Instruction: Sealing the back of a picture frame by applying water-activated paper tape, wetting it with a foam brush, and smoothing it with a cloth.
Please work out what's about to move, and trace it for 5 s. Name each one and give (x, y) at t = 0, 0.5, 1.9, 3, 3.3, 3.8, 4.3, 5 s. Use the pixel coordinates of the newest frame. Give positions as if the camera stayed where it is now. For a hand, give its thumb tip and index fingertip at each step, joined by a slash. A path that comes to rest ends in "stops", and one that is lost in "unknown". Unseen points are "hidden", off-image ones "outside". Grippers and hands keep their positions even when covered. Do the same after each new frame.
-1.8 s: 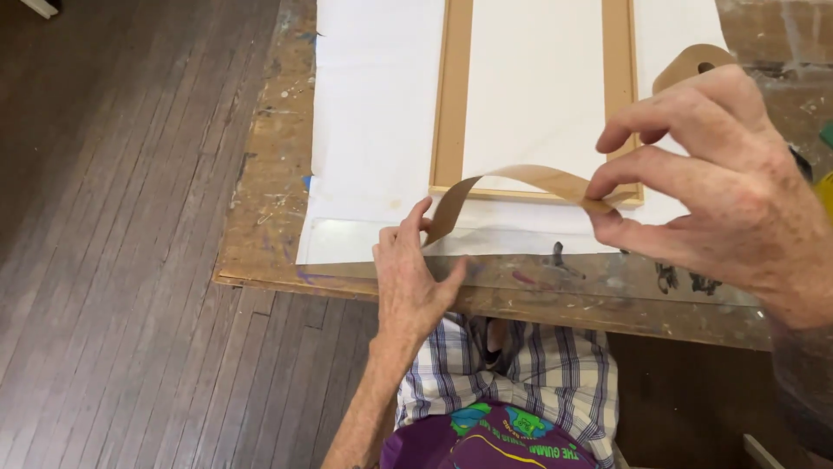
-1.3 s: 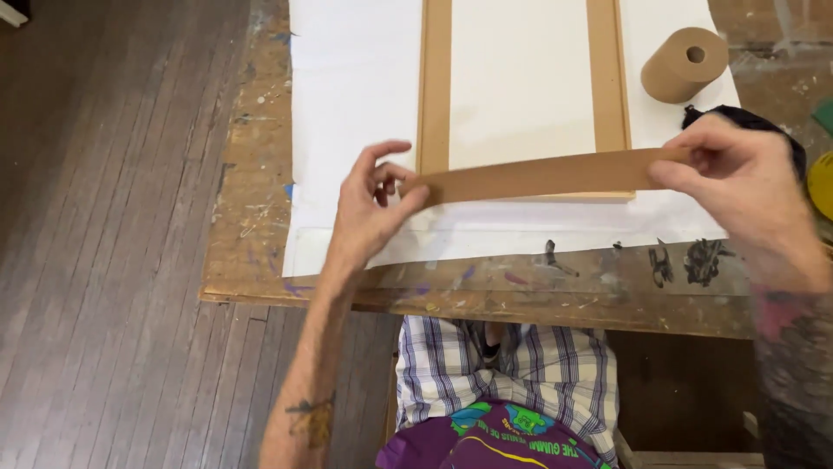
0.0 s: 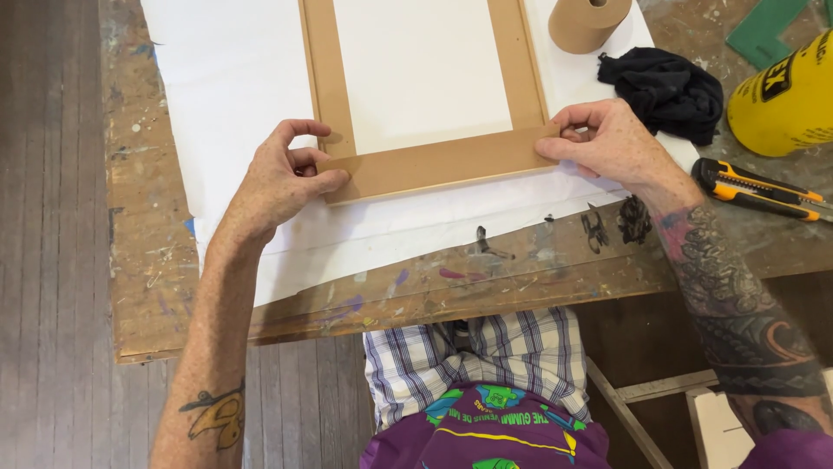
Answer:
left hand: (349, 185)/(330, 137) (344, 183)/(332, 140) (339, 184)/(340, 144) (337, 187)/(337, 145) (333, 191)/(333, 146) (335, 188)/(335, 143) (336, 187)/(334, 142) (336, 195)/(323, 152)

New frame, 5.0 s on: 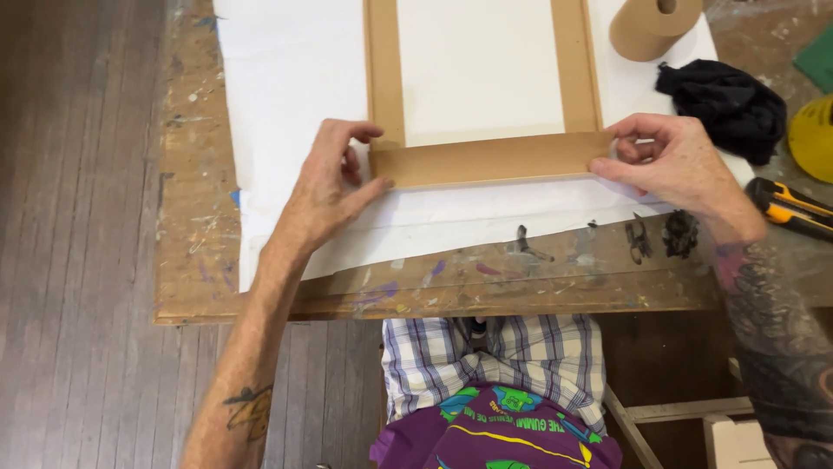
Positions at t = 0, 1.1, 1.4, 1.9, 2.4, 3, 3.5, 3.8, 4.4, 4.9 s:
left hand: (387, 182)/(379, 138) (374, 183)/(366, 193) (406, 196)/(399, 189) (448, 185)/(445, 196) (450, 188)/(443, 201) (384, 198)/(383, 195) (390, 190)/(369, 155) (357, 91)/(340, 70) (355, 93)/(345, 69) (345, 112)/(319, 91)
right hand: (599, 169)/(602, 146) (604, 170)/(622, 140) (551, 189)/(560, 166) (483, 180)/(473, 177) (480, 186)/(477, 183) (609, 184)/(601, 175) (615, 164)/(615, 120) (619, 68)/(613, 54) (617, 67)/(599, 54) (353, 104)/(353, 63)

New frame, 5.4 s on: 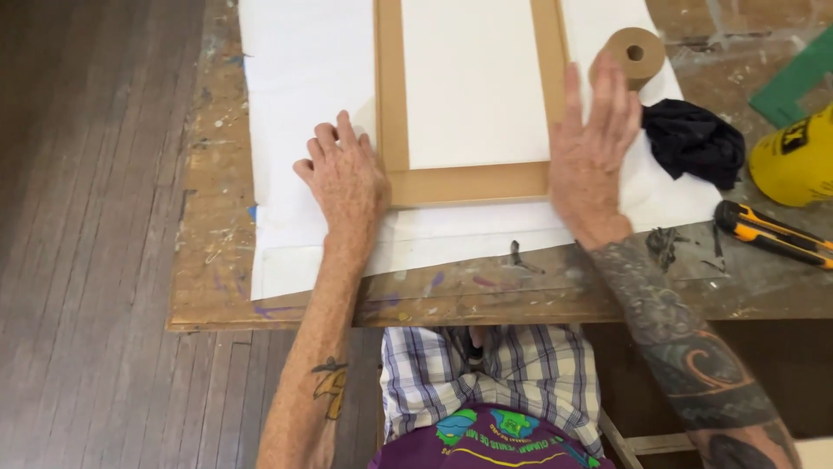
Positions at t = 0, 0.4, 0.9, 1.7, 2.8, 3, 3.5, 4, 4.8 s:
orange and black utility knife: (777, 234) (777, 234) (777, 234) (777, 234) (777, 234) (777, 234) (773, 233) (658, 245) (454, 267)
left hand: (362, 138)/(342, 116) (373, 116)/(352, 100) stops
right hand: (564, 117)/(574, 64) (602, 97)/(604, 75) (594, 98)/(593, 79) (599, 90)/(595, 81) (731, 356)/(712, 340) (719, 346)/(696, 313) (788, 305)/(781, 251) unknown

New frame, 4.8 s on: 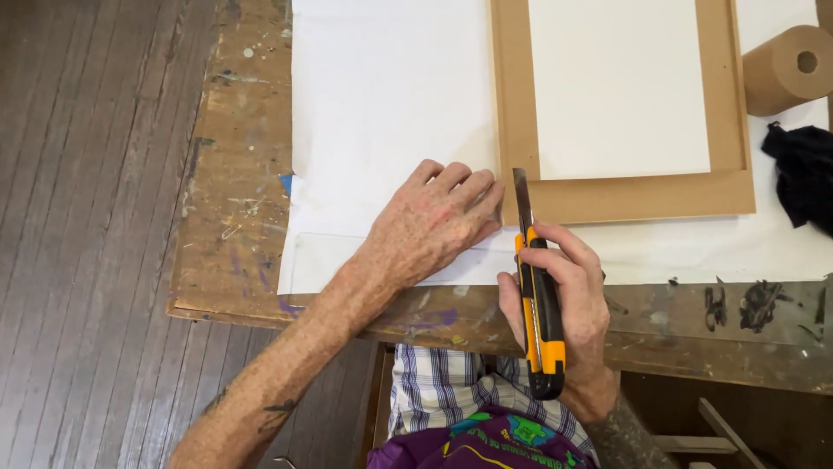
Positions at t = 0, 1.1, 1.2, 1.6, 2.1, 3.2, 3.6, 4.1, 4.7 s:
orange and black utility knife: (540, 302) (520, 300) (521, 300) (523, 308) (529, 332) (539, 354) (536, 355) (674, 351) (760, 257)
left hand: (498, 217)/(491, 186) (505, 216)/(482, 193) (505, 215)/(483, 192) (502, 214)/(483, 190) (504, 207)/(481, 196) (500, 215)/(486, 188) (501, 219)/(487, 189) (506, 227)/(490, 189) (479, 198)/(482, 147)
right hand: (503, 273)/(527, 253) (492, 277)/(500, 256) (491, 278)/(502, 257) (490, 288)/(506, 263) (494, 310)/(509, 281) (504, 328)/(516, 302) (501, 327)/(512, 302) (650, 318)/(677, 300) (757, 232)/(791, 217)

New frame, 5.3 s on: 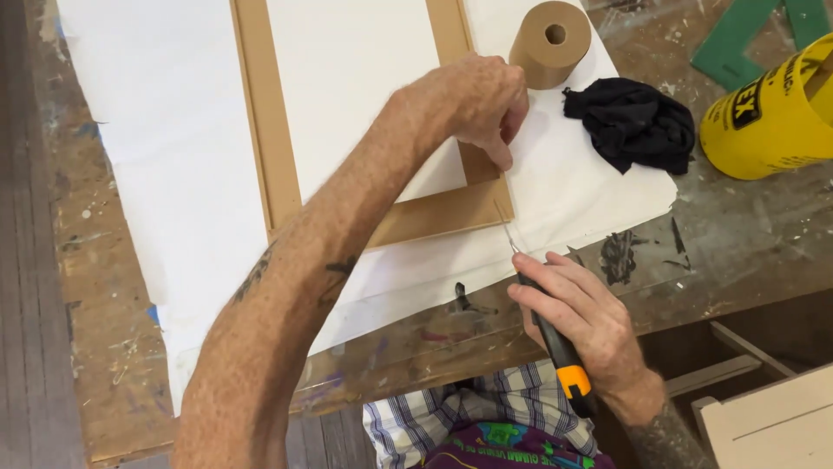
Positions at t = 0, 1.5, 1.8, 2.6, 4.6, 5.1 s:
orange and black utility knife: (552, 332) (526, 283) (526, 288) (538, 313) (531, 295) (543, 320)
left hand: (505, 171)/(498, 144) (511, 185)/(501, 124) (509, 187)/(502, 122) (511, 188)/(502, 125) (510, 159)/(519, 66) unknown
right hand: (523, 298)/(513, 285) (510, 259)/(510, 245) (507, 266)/(509, 250) (517, 297)/(524, 274) (512, 286)/(518, 259) (520, 314)/(528, 282)

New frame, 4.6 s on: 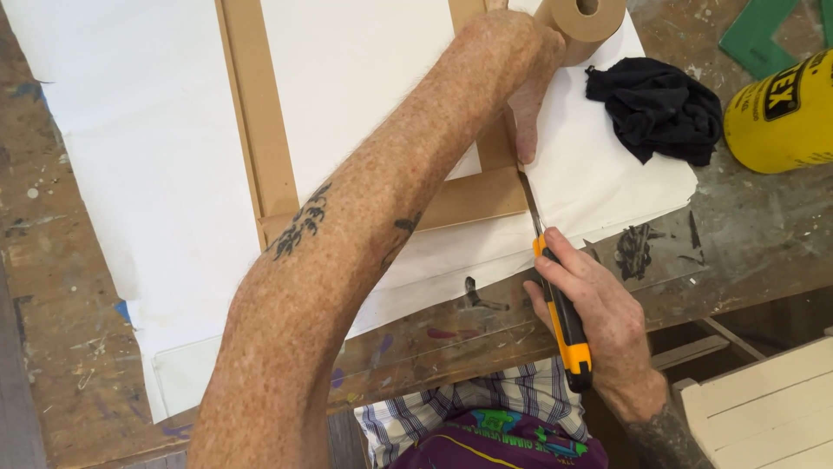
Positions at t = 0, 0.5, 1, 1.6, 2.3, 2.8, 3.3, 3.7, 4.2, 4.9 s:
orange and black utility knife: (560, 302) (571, 329) (572, 306) (563, 303) (571, 327) (678, 346) (729, 208) (742, 199) stops
right hand: (527, 284)/(540, 259) (534, 314)/(549, 283) (532, 289)/(550, 262) (528, 287)/(542, 262) (533, 308)/(547, 275) (622, 350)/(636, 317) (717, 228)/(721, 174) (656, 230)/(665, 171) (546, 218)/(555, 210) (496, 229)/(501, 220)

